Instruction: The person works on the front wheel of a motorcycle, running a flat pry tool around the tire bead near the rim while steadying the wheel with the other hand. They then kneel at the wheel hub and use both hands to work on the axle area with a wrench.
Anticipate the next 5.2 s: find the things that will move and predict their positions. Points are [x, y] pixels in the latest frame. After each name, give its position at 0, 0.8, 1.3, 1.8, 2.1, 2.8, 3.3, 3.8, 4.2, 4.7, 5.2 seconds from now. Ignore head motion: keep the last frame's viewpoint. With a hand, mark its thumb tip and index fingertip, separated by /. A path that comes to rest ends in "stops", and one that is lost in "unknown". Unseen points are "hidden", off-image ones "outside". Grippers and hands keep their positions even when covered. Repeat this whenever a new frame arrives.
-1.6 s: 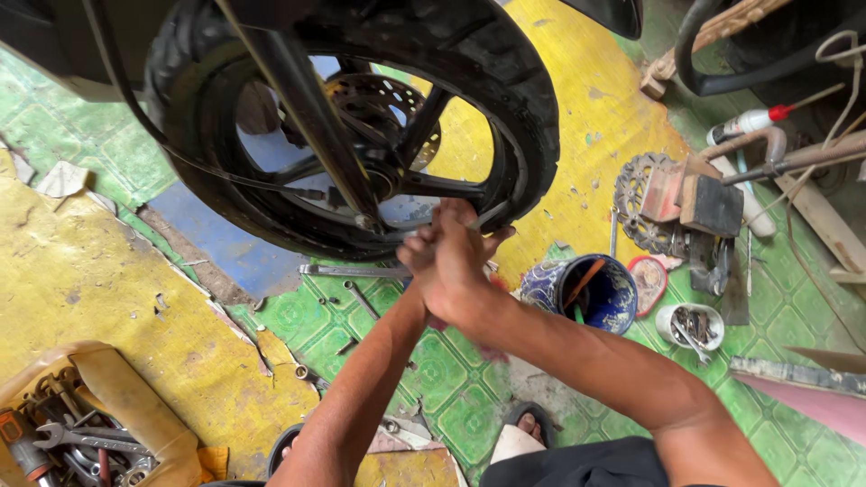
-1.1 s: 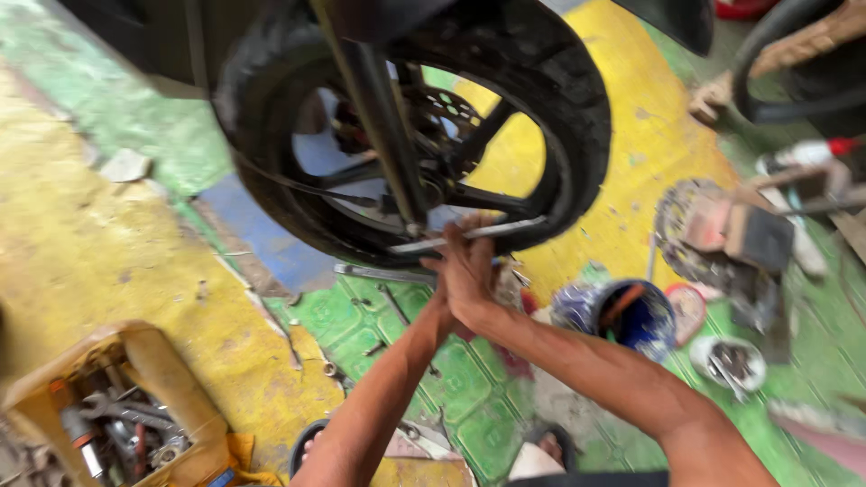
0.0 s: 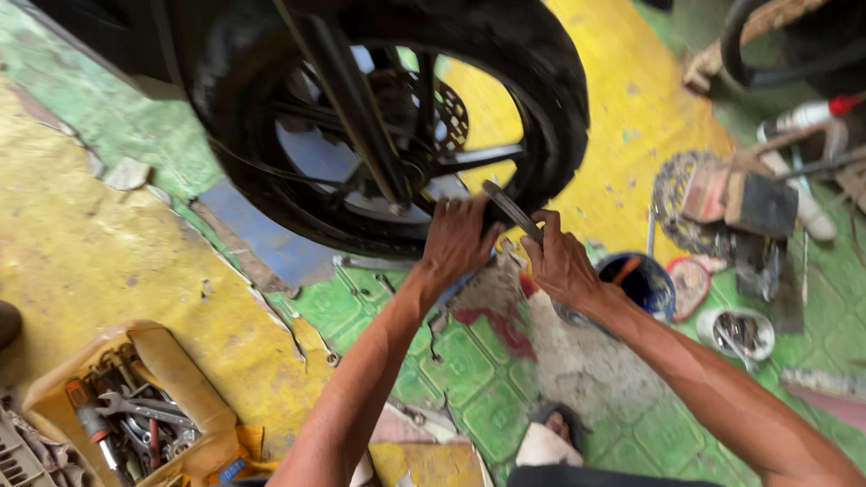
black motorcycle front wheel: [390, 124] [367, 132] [366, 137] [378, 136] [386, 134] [391, 127] [385, 119] [393, 117] stops
flat metal tire lever: [533, 233] [572, 249] [559, 274] [498, 248] [419, 248] [476, 300] [481, 305] [485, 311] stops
left hand: [497, 229]/[485, 191] [505, 215]/[493, 180] [517, 214]/[503, 175] [514, 228]/[501, 183] [502, 243]/[497, 197] [414, 278]/[419, 243] [343, 252]/[349, 217] [434, 276]/[432, 233] [437, 274]/[434, 233] [439, 258]/[436, 231] [369, 248]/[374, 217]
right hand: [527, 241]/[538, 223] [560, 243]/[561, 239] [549, 251]/[530, 255] [492, 220]/[494, 235] [426, 209]/[416, 217] [458, 299]/[472, 307] [455, 291]/[453, 271] [480, 245]/[465, 217] [465, 247]/[457, 224] [472, 249]/[459, 228] [481, 239]/[464, 223]

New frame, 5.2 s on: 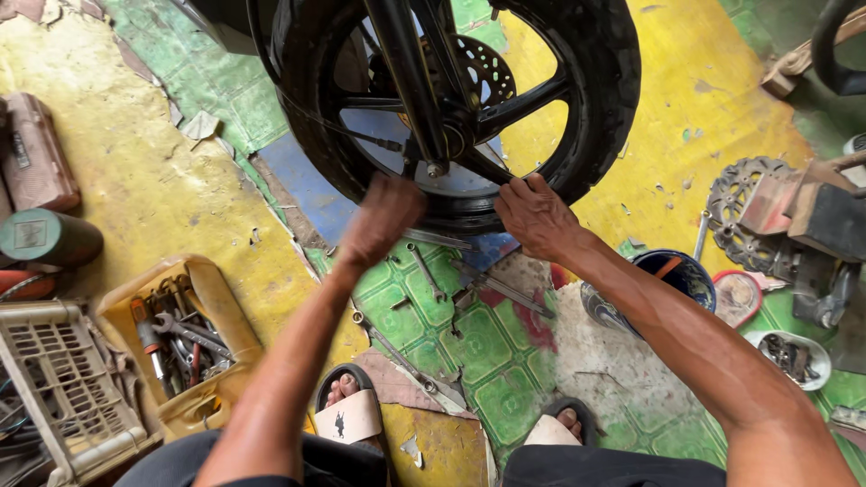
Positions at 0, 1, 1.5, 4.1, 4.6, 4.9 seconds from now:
black motorcycle front wheel: [452, 92] [452, 100] [453, 95] [451, 94] [462, 99] [475, 110]
left hand: [410, 220]/[419, 190] [362, 196]/[367, 192] [387, 206]/[392, 193] [452, 257]/[461, 209] [402, 249]/[423, 213] [395, 229]/[408, 204]
right hand: [521, 223]/[506, 205] [510, 226]/[506, 211] [522, 222]/[515, 208] outside [489, 240]/[483, 208] [466, 247]/[461, 217]

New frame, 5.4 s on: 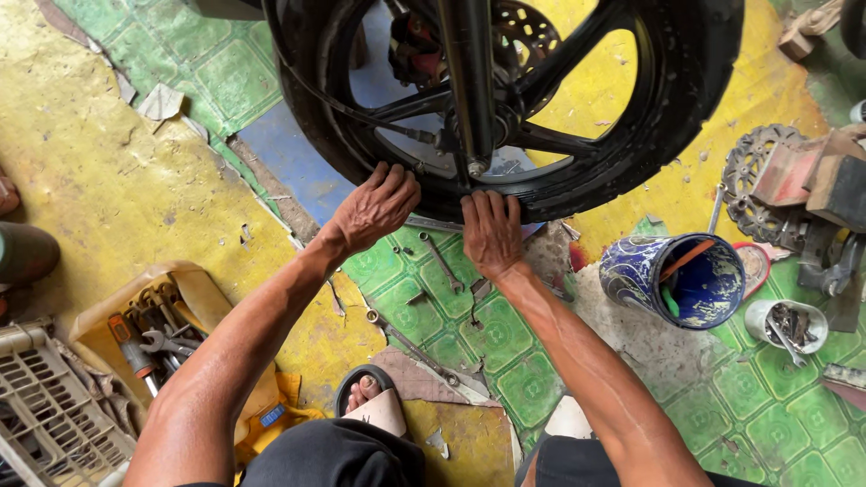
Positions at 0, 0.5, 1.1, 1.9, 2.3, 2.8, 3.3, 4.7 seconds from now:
black motorcycle front wheel: [498, 78] [491, 80] [491, 82] [486, 94] [487, 95] [482, 87] [496, 85] [520, 92]
flat metal tire lever: [539, 282] [539, 282] [539, 282] [539, 282] [539, 282] [524, 274] [525, 291] [476, 217]
left hand: [398, 206]/[412, 181] [404, 213]/[421, 190] [431, 217]/[439, 194] [427, 229]/[439, 213] [437, 224]/[436, 219] [431, 216]/[437, 209] [439, 218]/[443, 212] [443, 225]/[445, 215]
right hand: [469, 216]/[468, 199] [478, 215]/[474, 204] [492, 210]/[484, 199] [462, 230]/[456, 218] [456, 218]/[462, 227] [524, 284]/[538, 260] [517, 291]/[522, 270] [476, 203]/[468, 179]

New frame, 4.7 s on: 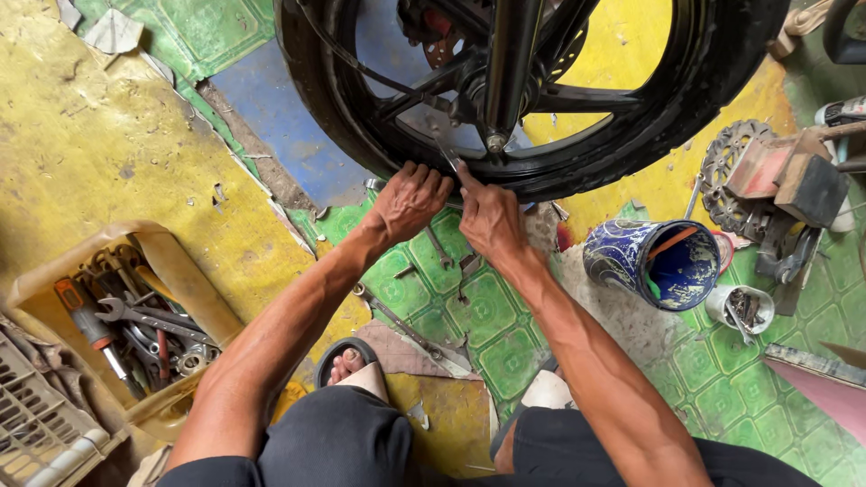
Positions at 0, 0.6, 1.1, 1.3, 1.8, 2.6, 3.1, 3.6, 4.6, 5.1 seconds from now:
flat metal tire lever: [474, 189] [496, 214] [511, 270] [519, 274] [520, 210] [514, 216] [522, 208] [467, 222] [491, 213] [502, 208]
right hand: [470, 175]/[463, 150] [505, 228]/[509, 216] [519, 273]/[490, 255] [508, 280]/[513, 272] [512, 216]/[515, 197] [506, 217]/[514, 198] [506, 201]/[512, 215] [451, 207]/[459, 222] [467, 205]/[472, 207] [479, 205]/[495, 214]

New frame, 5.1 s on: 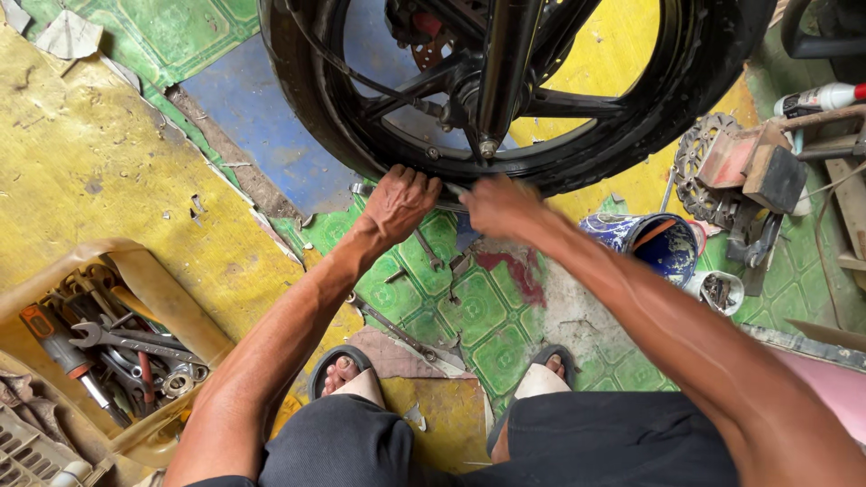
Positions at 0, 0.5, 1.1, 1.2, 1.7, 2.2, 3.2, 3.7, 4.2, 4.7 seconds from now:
black motorcycle front wheel: [509, 61] [514, 69] [494, 73] [491, 69] [501, 67] [483, 72] [478, 70] [481, 66] [476, 65] [480, 73]
flat metal tire lever: [487, 207] [456, 221] [454, 204] [455, 203] [478, 188] hidden hidden [472, 200] [457, 301] [457, 301]
left hand: [422, 194]/[425, 186] [412, 195]/[417, 187] [416, 198]/[421, 187] [414, 201]/[423, 192] [415, 202]/[418, 188] [418, 178]/[408, 170] [395, 167]/[406, 153] [393, 169]/[408, 154] [413, 174]/[423, 165] [412, 177]/[423, 161]
right hand: [463, 204]/[479, 212] [444, 214]/[460, 223] [437, 200]/[457, 211] [442, 205]/[457, 202] [466, 196]/[476, 194] [458, 199]/[464, 195] [449, 202]/[453, 204] [458, 189]/[466, 181] [444, 230]/[454, 188] [435, 213]/[439, 197]

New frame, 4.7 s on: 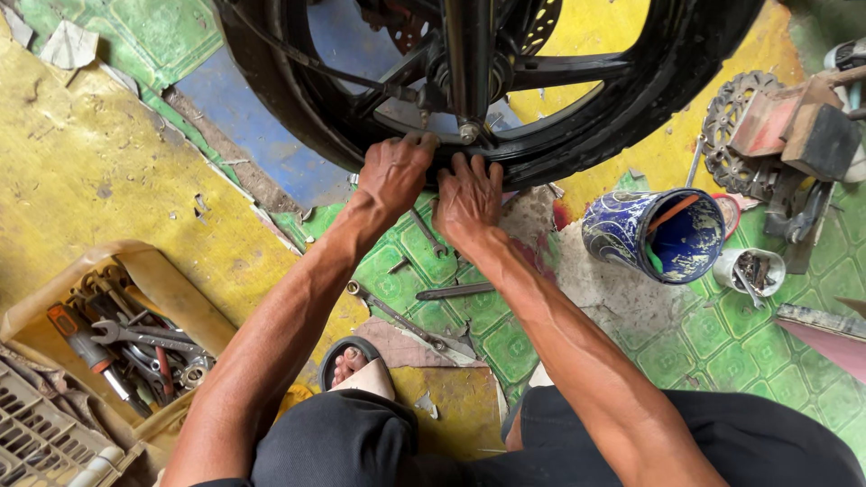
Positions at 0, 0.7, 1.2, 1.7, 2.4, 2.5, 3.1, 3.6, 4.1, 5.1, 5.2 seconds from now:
black motorcycle front wheel: [479, 47] [487, 46] [492, 53] [484, 30] [480, 38] [480, 42] [481, 40] [491, 54] [488, 41] [504, 27] [506, 28]
flat metal tire lever: [460, 289] [460, 289] [460, 289] [460, 289] [460, 289] [460, 289] [460, 289] [460, 289] [462, 293] [503, 192] [499, 196]
left hand: [414, 162]/[425, 145] [418, 174]/[418, 166] [418, 178]/[416, 167] [440, 184]/[425, 182] [427, 195]/[434, 176] [429, 197]/[439, 179] [428, 193]/[435, 182] [427, 187]/[430, 187] [421, 181]/[422, 176] [427, 185]/[430, 177] [426, 186]/[432, 179]
right hand: [440, 199]/[444, 182] [443, 210]/[449, 183] [425, 203]/[436, 188] [449, 204]/[452, 174] [458, 194]/[455, 181] [457, 194]/[454, 179] [457, 189]/[457, 188] [449, 197]/[450, 187] [481, 293]/[480, 279] [493, 187]/[509, 203] [507, 220]/[518, 216]

